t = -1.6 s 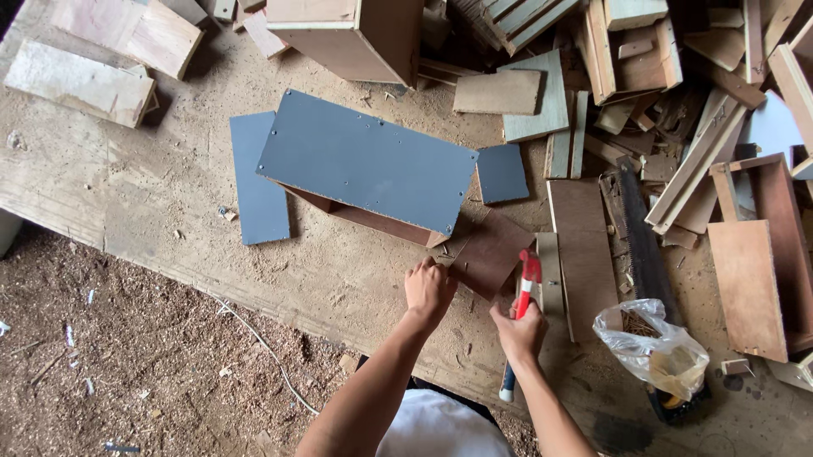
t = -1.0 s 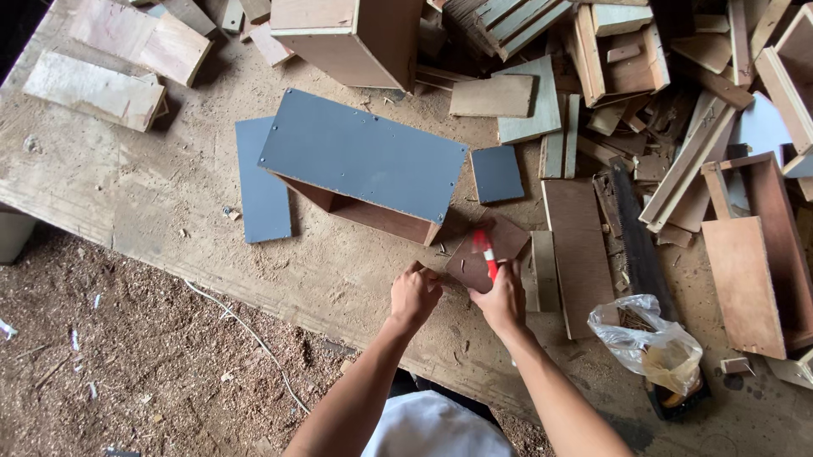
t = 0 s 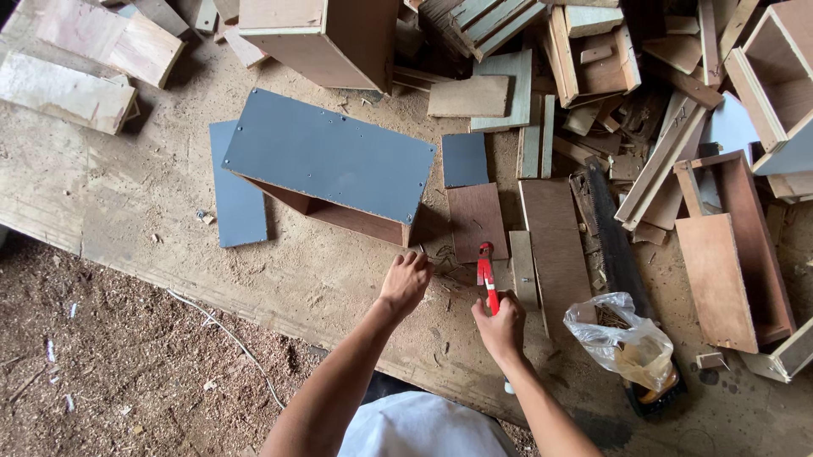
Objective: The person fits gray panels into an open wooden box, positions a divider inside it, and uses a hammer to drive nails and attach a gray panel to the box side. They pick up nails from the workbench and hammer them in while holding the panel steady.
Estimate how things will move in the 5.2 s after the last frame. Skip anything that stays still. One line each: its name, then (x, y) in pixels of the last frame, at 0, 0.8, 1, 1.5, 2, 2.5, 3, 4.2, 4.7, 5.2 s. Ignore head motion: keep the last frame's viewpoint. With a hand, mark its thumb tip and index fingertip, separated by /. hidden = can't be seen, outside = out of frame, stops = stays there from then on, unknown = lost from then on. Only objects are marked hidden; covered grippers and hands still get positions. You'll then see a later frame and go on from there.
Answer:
red claw hammer: (492, 298) (463, 275) (403, 259) (334, 198) (344, 193) (342, 198) (346, 211) (311, 241) (321, 237) (332, 242)
small metal nail: (420, 250) (409, 266) (338, 250) (253, 169) (276, 176) (273, 180) (279, 186) (286, 176) stops
left hand: (420, 276)/(425, 269) (410, 279)/(406, 253) (329, 255)/(334, 243) (246, 168)/(252, 163) (269, 179)/(277, 175) (269, 181)/(274, 178) (271, 188)/(277, 183) (279, 183)/(286, 173) stops
right hand: (481, 300)/(487, 310) (419, 276)/(438, 288) (355, 255)/(379, 284) (298, 187)/(310, 203) (314, 186)/(325, 199) (311, 186)/(325, 193) (326, 198)/(337, 221) (293, 241)/(312, 248) (301, 240)/(322, 251) (315, 246)/(336, 255)

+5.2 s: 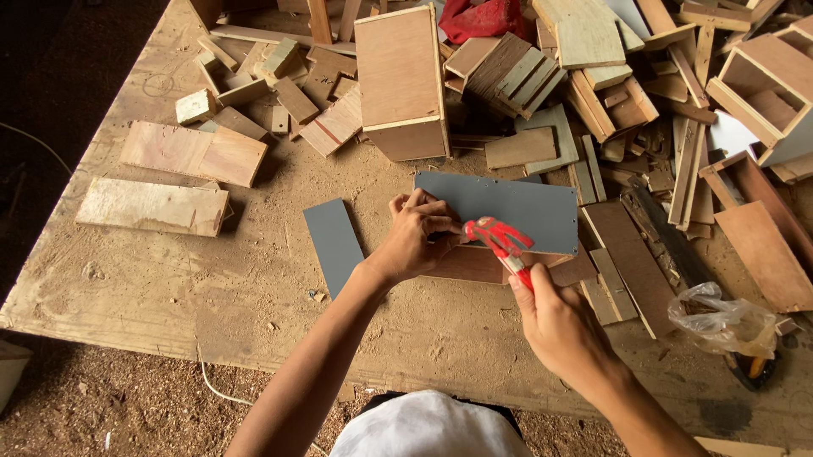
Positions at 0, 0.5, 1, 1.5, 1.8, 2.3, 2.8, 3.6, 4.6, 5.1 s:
red claw hammer: (523, 279) (542, 268) (532, 273) (529, 272) (531, 270) (526, 270) (532, 269) (527, 273) (542, 266) (551, 264)
small metal nail: (462, 236) (469, 237) (467, 236) (467, 236) (467, 235) (465, 234) (466, 234) (467, 235) (467, 213) (467, 213)
left hand: (458, 242)/(462, 234) (443, 259)/(465, 234) (463, 241)/(463, 235) (463, 243)/(461, 233) (465, 240)/(464, 232) (451, 254)/(468, 230) (464, 250)/(466, 232) (463, 249)/(465, 232) (435, 235)/(457, 194) (436, 238)/(457, 196)
right hand: (517, 284)/(521, 291) (534, 273)/(540, 290) (524, 274)/(531, 293) (518, 278)/(522, 285) (522, 276)/(521, 283) (517, 274)/(524, 290) (525, 272)/(523, 279) (524, 277)/(518, 269) (532, 266)/(529, 272) (538, 269)/(534, 280)

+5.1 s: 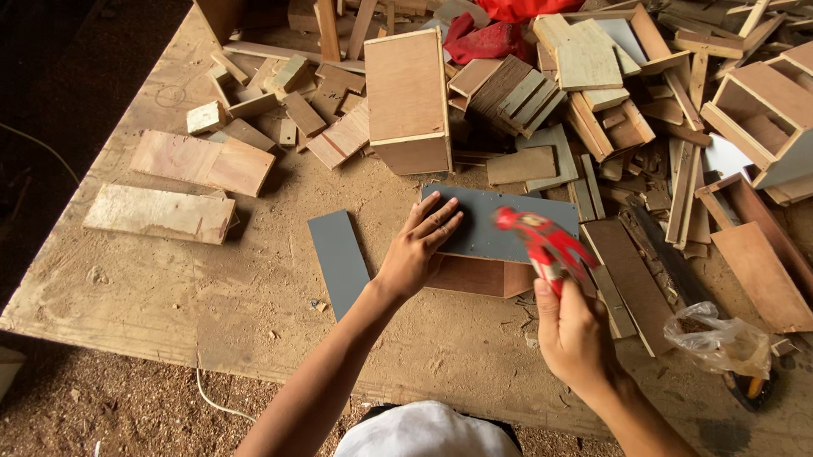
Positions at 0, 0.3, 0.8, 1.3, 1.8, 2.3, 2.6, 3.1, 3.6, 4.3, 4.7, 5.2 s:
red claw hammer: (554, 282) (542, 284) (541, 286) (543, 260) (544, 213) (490, 155) (477, 154) (510, 153) (546, 232) (547, 258) (536, 260) (542, 254)
small metal nail: (470, 245) (470, 245) (470, 245) (470, 245) (470, 245) (470, 245) (470, 245) (470, 245) (485, 221) (475, 232) stops
left hand: (441, 253)/(462, 213) (438, 252)/(463, 212) (437, 250)/(463, 211) (473, 270)/(471, 239) (478, 254)/(465, 238) (488, 222)/(426, 203) (478, 218)/(419, 198) (467, 214)/(431, 198) (467, 238)/(471, 226) (465, 246)/(470, 231) stops
right hand: (541, 286)/(537, 297) (532, 287)/(528, 292) (533, 290)/(529, 296) (538, 267)/(544, 289) (541, 211)/(551, 235) (484, 149)/(525, 171) (462, 161)/(510, 162) (502, 159)/(515, 176) (538, 235)/(558, 257) (533, 257)/(550, 279) (528, 262)/(543, 273) (531, 257)/(541, 258)

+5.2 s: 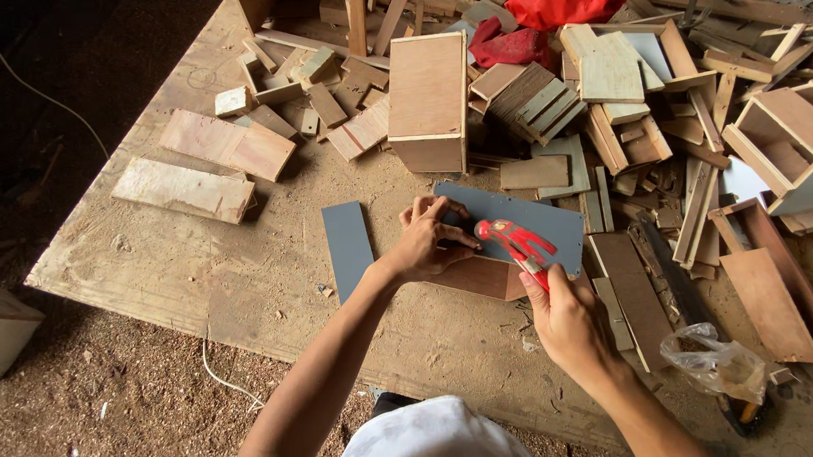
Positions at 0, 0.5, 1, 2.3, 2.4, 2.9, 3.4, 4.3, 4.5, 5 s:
red claw hammer: (539, 277) (538, 275) (527, 278) (535, 270) (550, 272) (559, 267) (522, 276) (568, 279) (533, 275) (563, 285)
left hand: (468, 259)/(474, 248) (468, 258)/(474, 246) (466, 259)/(472, 246) (442, 246)/(472, 202) stops
right hand: (528, 279)/(538, 280) (526, 277)/(532, 285) (520, 280)/(527, 283) (526, 275)/(529, 278) (534, 270)/(530, 270) (550, 273)/(550, 276) (518, 285)/(521, 284) (552, 274)/(541, 281) (525, 279)/(527, 283) (540, 279)/(534, 283)

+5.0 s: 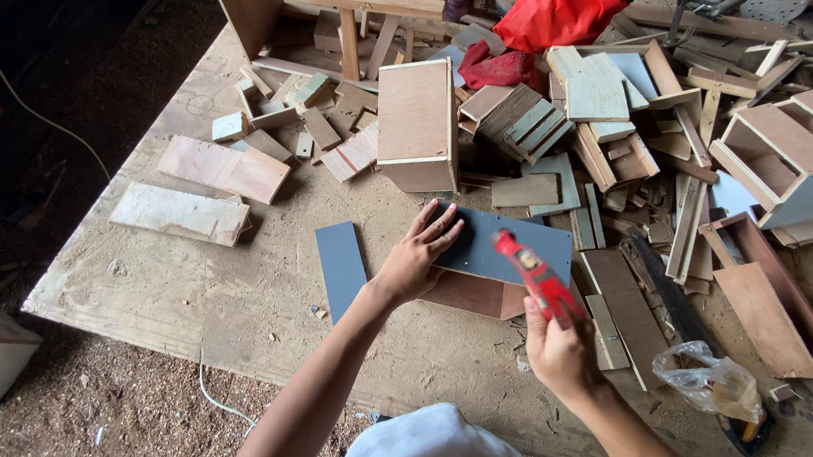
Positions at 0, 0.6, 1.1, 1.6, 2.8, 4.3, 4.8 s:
red claw hammer: (549, 307) (544, 298) (533, 321) (470, 358) hidden (479, 377) (479, 377)
open wooden box with gray sides: (495, 258) (495, 258) (497, 259) (491, 259) (491, 259) (494, 237) (495, 232)
long gray plywood panel: (340, 269) (340, 269) (340, 269) (344, 272) (433, 324) (451, 268) (462, 260)
left hand: (433, 265)/(463, 221) (439, 268)/(463, 221) (439, 272)/(461, 214) (380, 301)/(320, 285) (407, 363)/(399, 353) (432, 201)/(465, 172) (437, 195)/(468, 169)
right hand: (525, 301)/(521, 305) (529, 300)/(523, 292) (521, 329)/(515, 316) (464, 358)/(469, 373) (401, 359)/(444, 288) (452, 254)/(457, 276) (465, 241)/(469, 255)

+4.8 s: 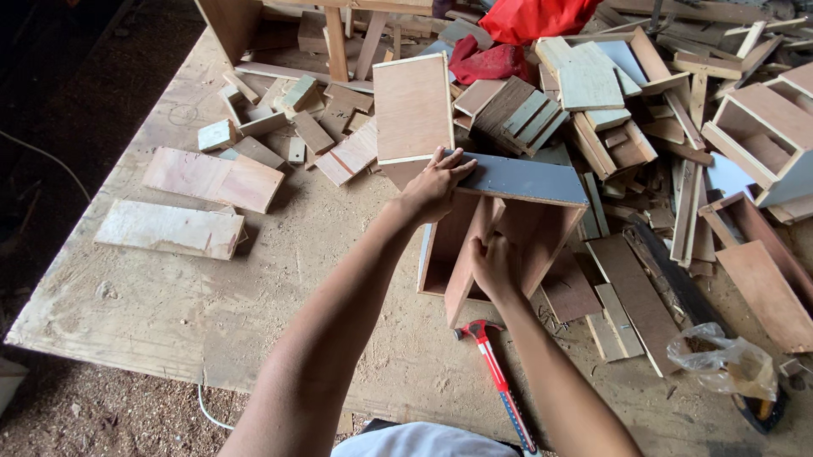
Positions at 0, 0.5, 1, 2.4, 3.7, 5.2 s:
long gray plywood panel: (473, 256) (476, 249) (471, 240) (472, 238) (466, 243) (468, 255)
left hand: (443, 191)/(474, 162) (447, 189)/(476, 160) (456, 206)/(477, 157) (484, 220)/(474, 161) (484, 227)/(479, 170) (481, 242)/(477, 190)
right hand: (474, 237)/(479, 251) (464, 254)/(493, 244) (458, 249)/(476, 239) (456, 250)/(467, 247) (444, 253)/(454, 264) (448, 256)/(458, 270)

